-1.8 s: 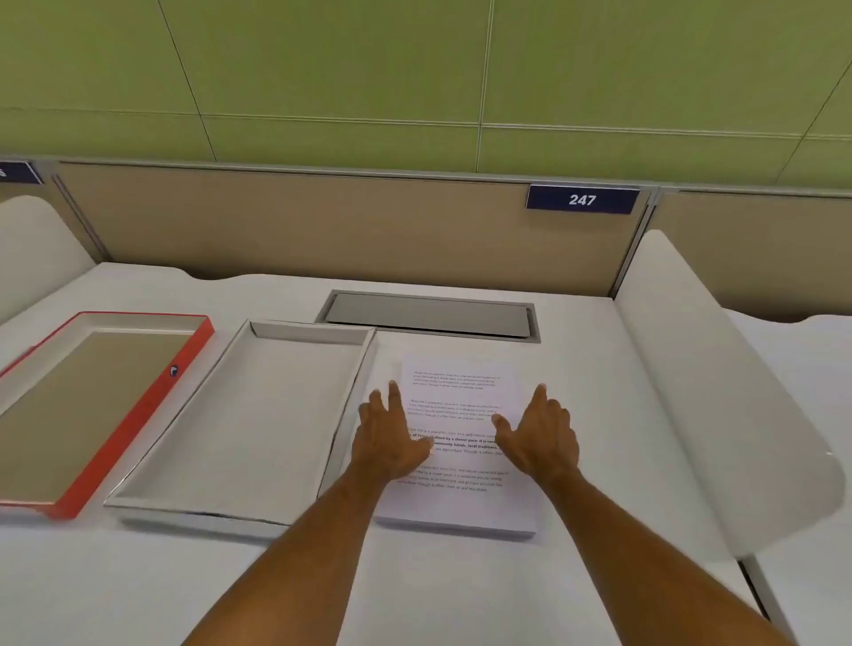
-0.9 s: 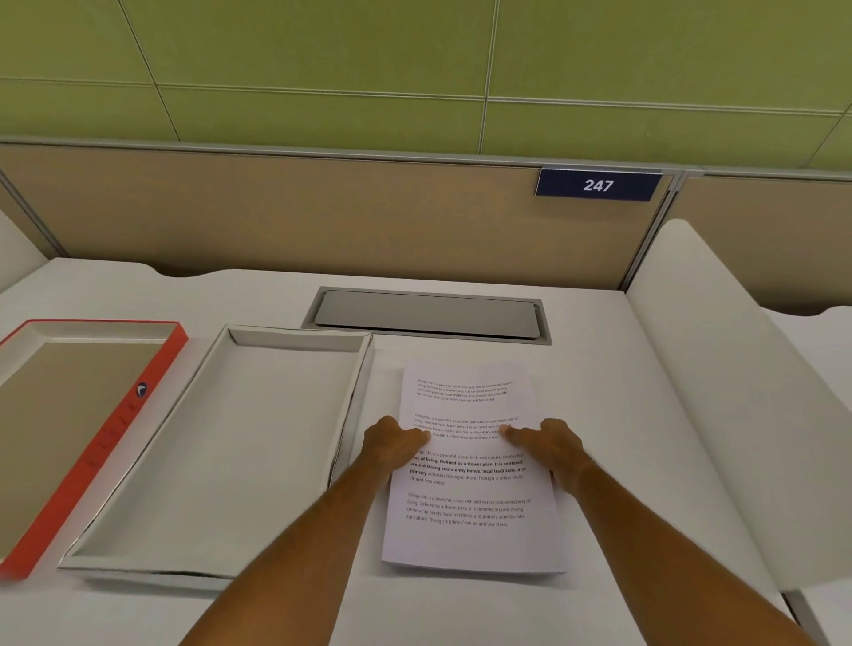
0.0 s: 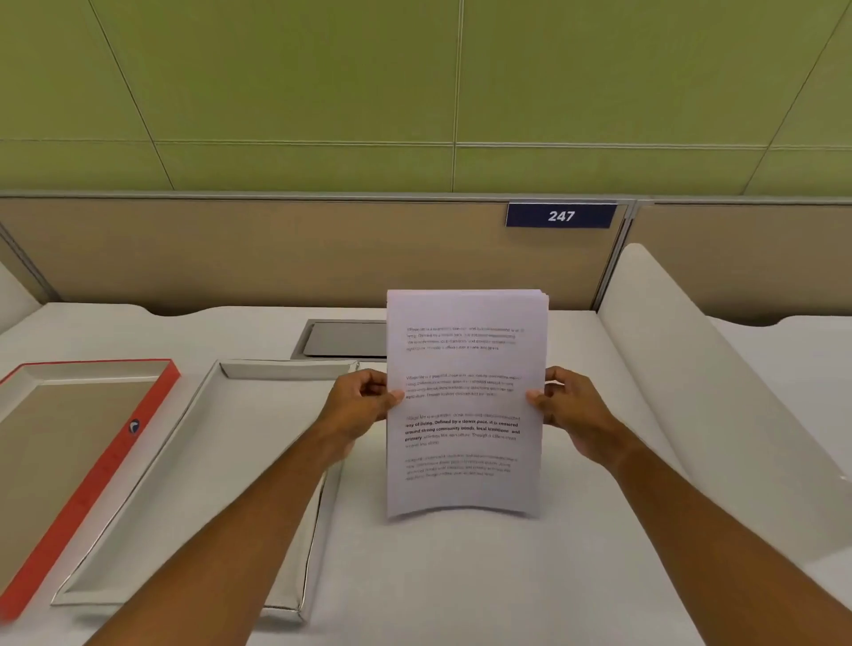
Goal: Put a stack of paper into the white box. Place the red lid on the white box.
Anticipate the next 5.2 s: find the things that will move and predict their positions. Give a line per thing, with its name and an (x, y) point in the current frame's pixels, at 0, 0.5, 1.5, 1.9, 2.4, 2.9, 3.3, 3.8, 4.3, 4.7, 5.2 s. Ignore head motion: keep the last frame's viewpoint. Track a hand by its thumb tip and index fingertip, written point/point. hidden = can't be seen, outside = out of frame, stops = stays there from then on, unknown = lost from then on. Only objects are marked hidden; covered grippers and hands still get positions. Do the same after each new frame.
stack of printed white paper: (466, 402) (473, 392) (468, 398) (452, 376) (345, 387) (240, 437) (231, 463) (230, 465) (236, 466) (222, 468) (223, 468)
left hand: (399, 397)/(395, 392) (408, 387)/(402, 366) (400, 398)/(389, 385) (367, 373)/(360, 360) (264, 367)/(260, 360) (186, 409)/(178, 409) (196, 433)/(179, 434) (200, 434)/(176, 427) (198, 444)/(196, 434) (183, 546)/(189, 466) (162, 568)/(175, 469)
right hand: (528, 392)/(527, 388) (537, 393)/(537, 376) (535, 404)/(538, 395) (527, 364)/(525, 359) (425, 355)/(422, 349) (315, 411)/(322, 410) (298, 424)/(301, 427) (297, 424)/(297, 428) (296, 438)/(304, 438) (228, 532)/(285, 456) (247, 573)/(271, 472)

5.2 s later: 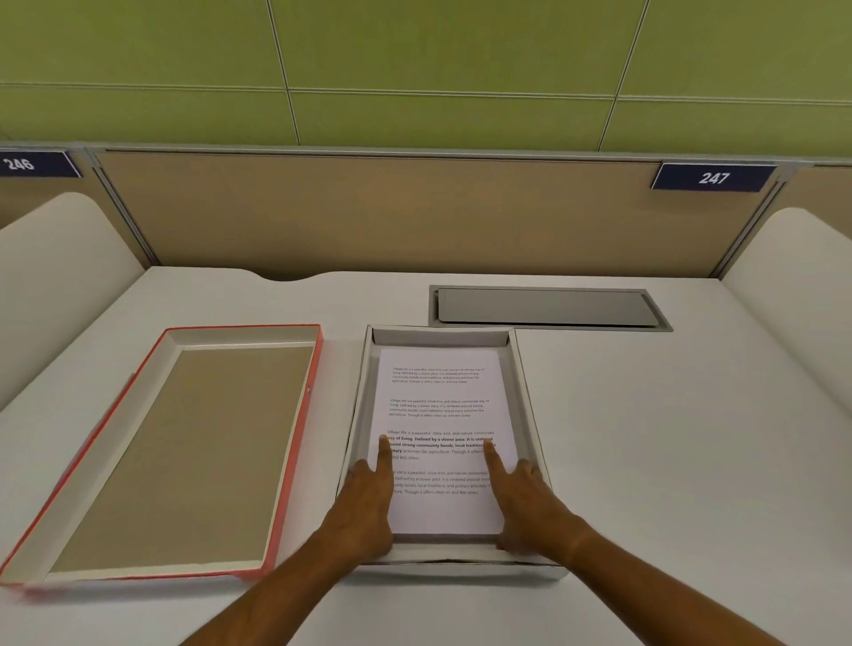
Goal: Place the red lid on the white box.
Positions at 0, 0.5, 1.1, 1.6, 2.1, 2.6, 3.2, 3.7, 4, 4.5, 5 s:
left hand: (398, 529)/(387, 434) (409, 529)/(385, 435) (369, 351)/(383, 395) (363, 343)/(373, 406) (371, 348)/(381, 410) (366, 347)/(380, 404) (373, 350)/(387, 410) (369, 343)/(377, 403) (365, 342)/(386, 398) (423, 404)/(391, 375) (405, 472)/(357, 387)
right hand: (487, 534)/(485, 438) (485, 536)/(490, 439) (505, 356)/(493, 387) (509, 349)/(503, 409) (487, 318)/(490, 357) (458, 299)/(465, 351) (504, 293)/(498, 342) (504, 362)/(502, 396) (505, 358)/(503, 395) (456, 423)/(488, 391) (422, 482)/(464, 393)

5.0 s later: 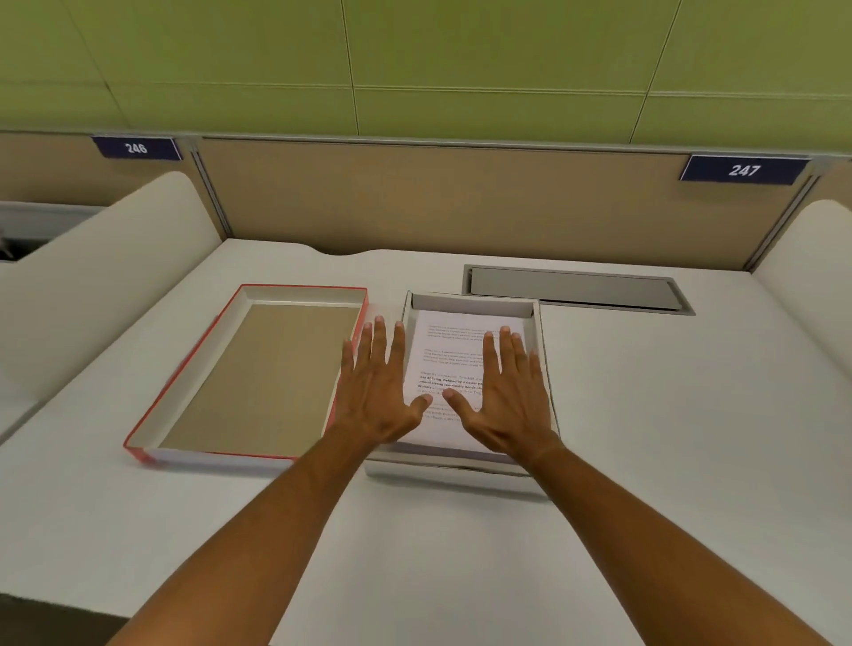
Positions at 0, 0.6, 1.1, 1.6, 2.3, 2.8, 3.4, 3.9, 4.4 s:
red box lid: (266, 369) (266, 369) (260, 368) (311, 308) (391, 296) (463, 342) (477, 368) (471, 376) (472, 381)
left hand: (435, 389)/(400, 320) (366, 382)/(339, 323) (330, 373)/(333, 373) (296, 227)/(291, 227) (278, 257)/(291, 254) (377, 321)/(371, 334) (396, 346)/(387, 357) (391, 363)/(384, 372) (395, 359)/(388, 359)
right hand: (448, 389)/(487, 332) (386, 368)/(438, 319) (378, 371)/(435, 333) (381, 318)/(415, 300) (472, 319)/(457, 326) (552, 349)/(545, 352) (557, 376)/(551, 380) (551, 377)/(546, 382) (544, 365)/(550, 373)

